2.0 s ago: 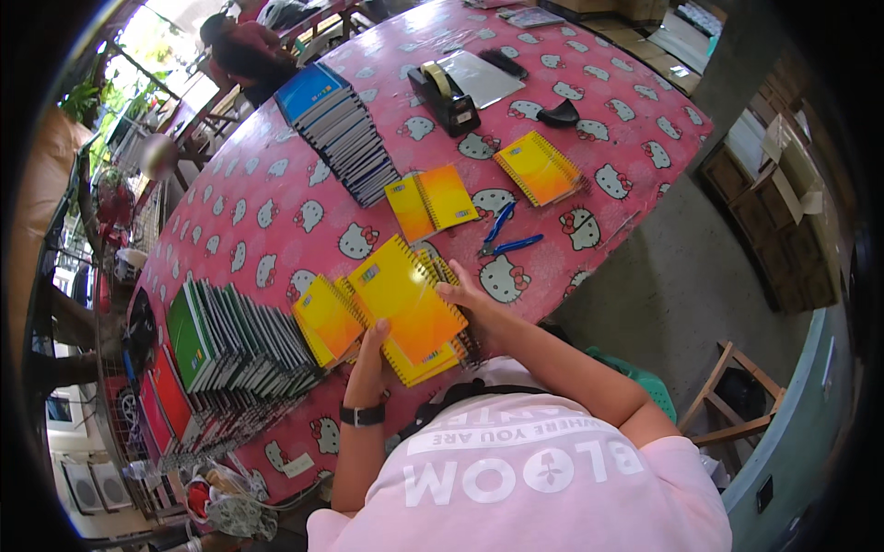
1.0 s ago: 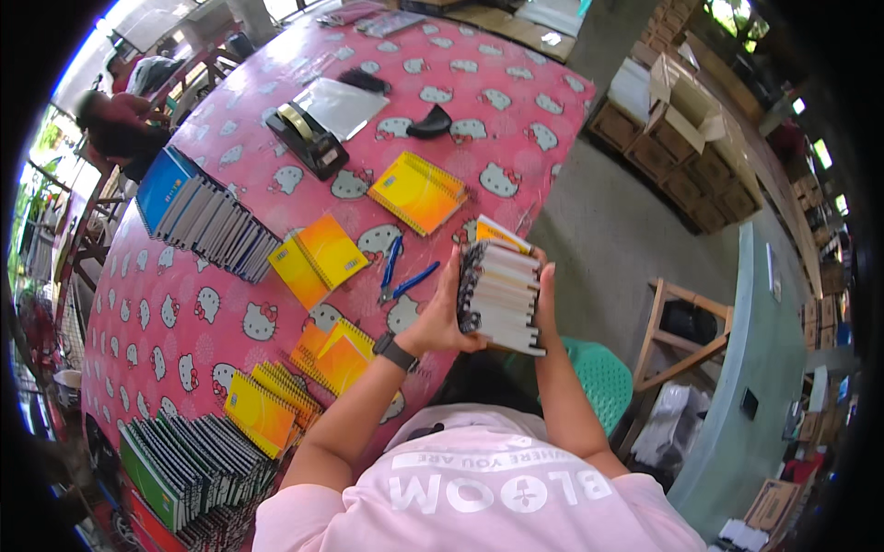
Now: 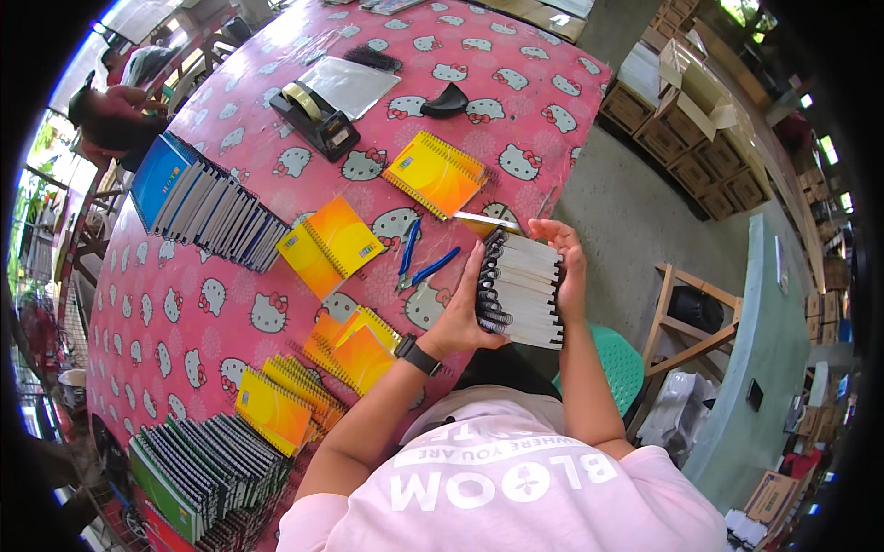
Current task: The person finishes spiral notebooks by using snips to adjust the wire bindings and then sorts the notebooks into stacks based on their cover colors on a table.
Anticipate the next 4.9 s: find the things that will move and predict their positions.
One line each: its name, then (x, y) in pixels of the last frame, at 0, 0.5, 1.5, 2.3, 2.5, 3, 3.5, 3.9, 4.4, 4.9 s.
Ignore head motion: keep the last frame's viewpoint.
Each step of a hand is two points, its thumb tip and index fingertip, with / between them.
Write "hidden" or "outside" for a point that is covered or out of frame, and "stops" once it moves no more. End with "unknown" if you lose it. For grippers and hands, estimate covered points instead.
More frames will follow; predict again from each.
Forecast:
stack of yellow spiral notebooks: (521, 290) (523, 269) (365, 391) (334, 366) (332, 360) (318, 356) (326, 360) (332, 363) (335, 344) (325, 324)
single yellow spiral notebook: (486, 222) (478, 203) stops
left hand: (505, 333)/(479, 245) (505, 329)/(478, 241) (340, 386)/(345, 368) (287, 401)/(323, 364) (286, 393)/(321, 355) (330, 426)/(346, 380) (330, 426)/(332, 380) (316, 411)/(327, 385) (321, 362)/(327, 348) (346, 328)/(317, 316)
right hand: (576, 249)/(547, 223) (559, 248)/(541, 231) (352, 318)/(351, 318) (337, 315)/(342, 300) (347, 320)/(356, 322) (260, 325)/(288, 329) (267, 354)/(295, 367) (332, 258)/(320, 262) (353, 280)/(344, 303) (336, 280)/(330, 295)

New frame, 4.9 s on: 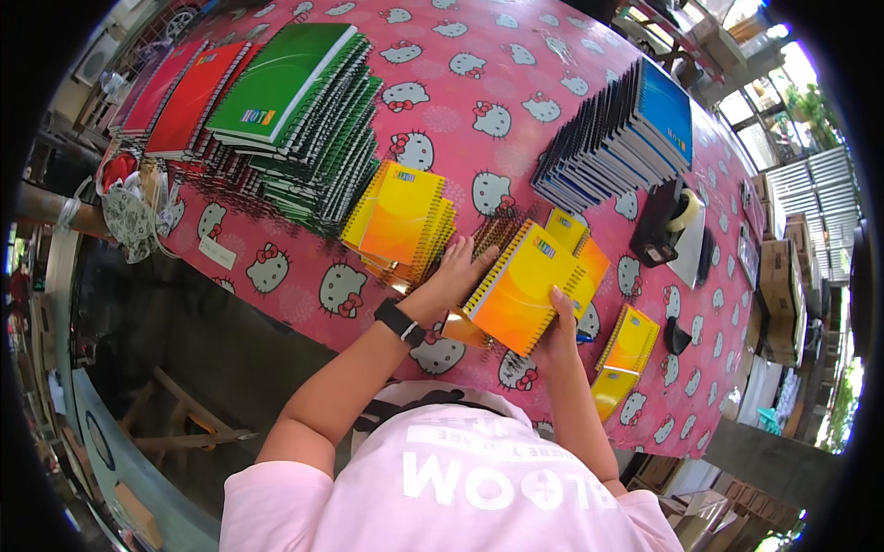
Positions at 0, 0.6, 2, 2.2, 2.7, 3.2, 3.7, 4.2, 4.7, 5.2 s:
stack of yellow spiral notebooks: (522, 288) (518, 334) (492, 289) (509, 297) (531, 304) stops
blue-handled snips: (583, 337) (583, 337) (583, 337) (583, 337) (561, 348) (571, 303) (561, 277) (560, 268) (535, 334) (513, 357)
left hand: (488, 282)/(493, 248) (484, 307)/(451, 287) (470, 245)/(473, 243) (467, 228)/(468, 225) (524, 285)/(549, 228) (472, 240)/(439, 183) (402, 316)/(404, 300) (460, 335)/(424, 335) (452, 346)/(412, 341) (443, 343)/(418, 349)
right hand: (557, 289)/(531, 273) (564, 326)/(525, 315) (515, 256)/(517, 252) (525, 267)/(545, 240) (535, 360)/(551, 331) (540, 307)/(532, 292) (524, 280)/(525, 264) (525, 250)/(523, 232) (501, 346)/(515, 318) (490, 354)/(506, 334)

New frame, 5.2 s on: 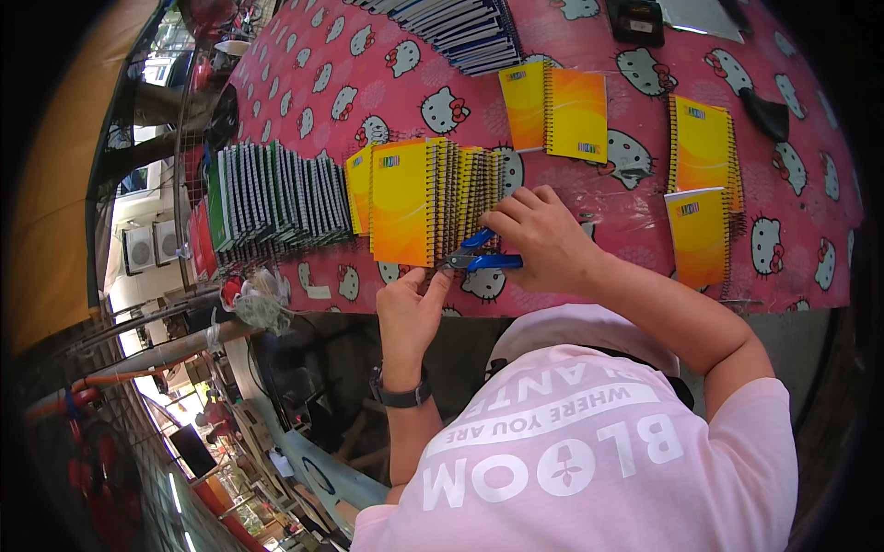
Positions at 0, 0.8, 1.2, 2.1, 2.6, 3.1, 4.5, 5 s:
blue-handled snips: (481, 254) (484, 248) (488, 243) (500, 244) (506, 242) (510, 240) (511, 235) (526, 234)
left hand: (446, 271)/(436, 286) (449, 268)/(439, 292) (452, 272)/(444, 286) (455, 268)/(453, 264) (464, 265)/(459, 261) (476, 266)/(467, 257) (487, 258)/(477, 253) (485, 261)/(477, 255)
right hand: (506, 256)/(498, 229) (511, 252)/(497, 225) (514, 242)/(503, 216) (524, 239)/(514, 220) (532, 240)/(521, 220) (539, 241)/(525, 217) (540, 233)/(525, 213) (553, 248)/(543, 227)

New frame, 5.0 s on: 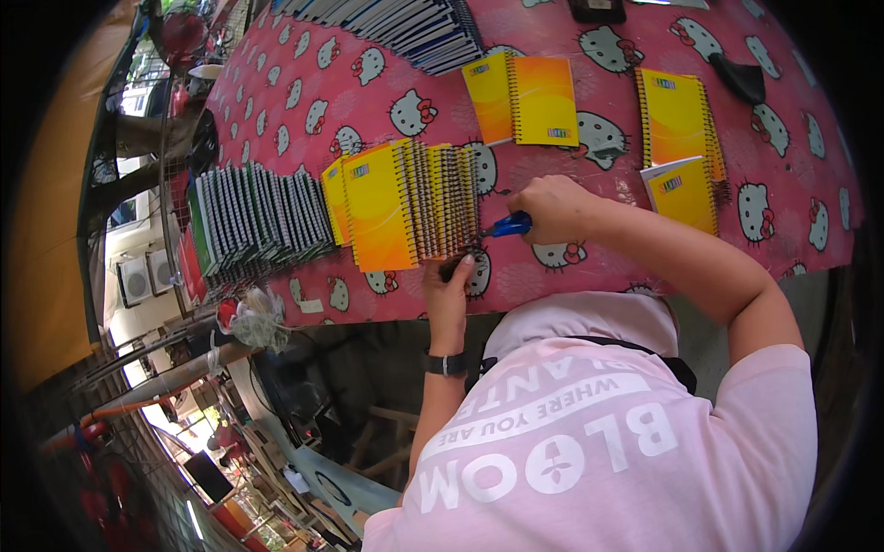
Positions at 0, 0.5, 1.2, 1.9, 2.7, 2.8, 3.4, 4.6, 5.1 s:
stack of yellow spiral notebooks: (403, 204) (403, 204) (403, 204) (403, 204) (403, 204) (403, 204) (403, 204) (419, 206) (429, 212)
blue-handled snips: (506, 226) (495, 231) (497, 233) (500, 229) (552, 152) (553, 151) (559, 185) (484, 143) (489, 160)
left hand: (468, 258)/(460, 253) (469, 255)/(456, 251) (479, 255)/(469, 252) (485, 253)/(471, 251) (355, 345)/(358, 351) (356, 347)/(357, 352) (356, 344)/(345, 344) (407, 252)/(420, 226) (423, 268)/(440, 240)
right hand: (535, 238)/(524, 218) (522, 230)/(503, 207) (522, 228)/(511, 213) (523, 216)/(515, 201) (563, 165)/(561, 139) (565, 164)/(563, 138) (568, 198)/(562, 161) (475, 153)/(484, 150) (485, 168)/(487, 162)

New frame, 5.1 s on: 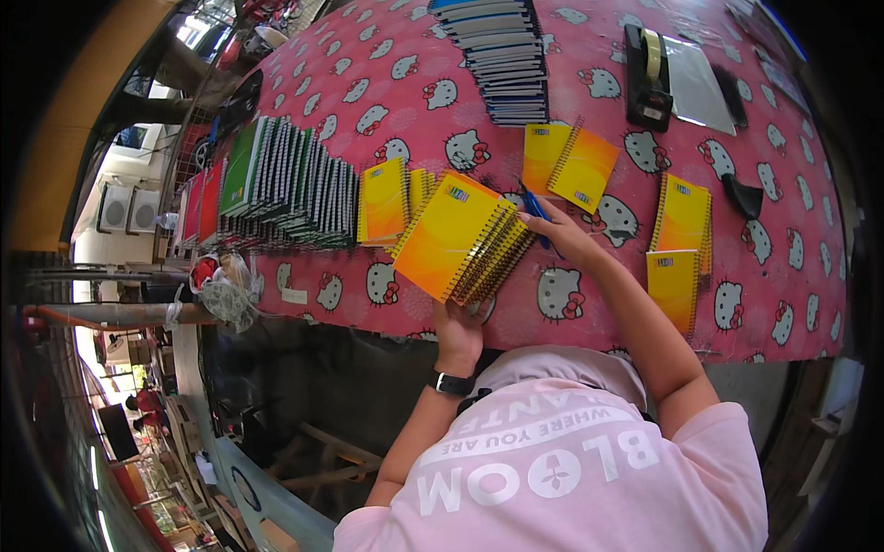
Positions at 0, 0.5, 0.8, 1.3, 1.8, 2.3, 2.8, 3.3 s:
stack of yellow spiral notebooks: (460, 239) (488, 248) (487, 247) (482, 254) (460, 243) (450, 230) (463, 231) (431, 238)
blue-handled snips: (533, 210) (548, 210) (585, 260) (603, 264) (603, 264) (603, 264) (587, 263) (568, 273)
left hand: (435, 288)/(454, 270) (454, 299)/(463, 277) (385, 260)/(411, 238) (433, 209)/(478, 218) (406, 200)/(459, 208) (422, 222)/(439, 213) (482, 258)/(434, 163) (388, 185)/(415, 196)
right hand: (521, 217)/(519, 214) (548, 228)/(544, 213) (589, 273)/(602, 233) (528, 258)/(525, 246) (490, 230)/(517, 242) (473, 297)/(498, 256) (585, 286)/(589, 251) (484, 283)/(486, 266)

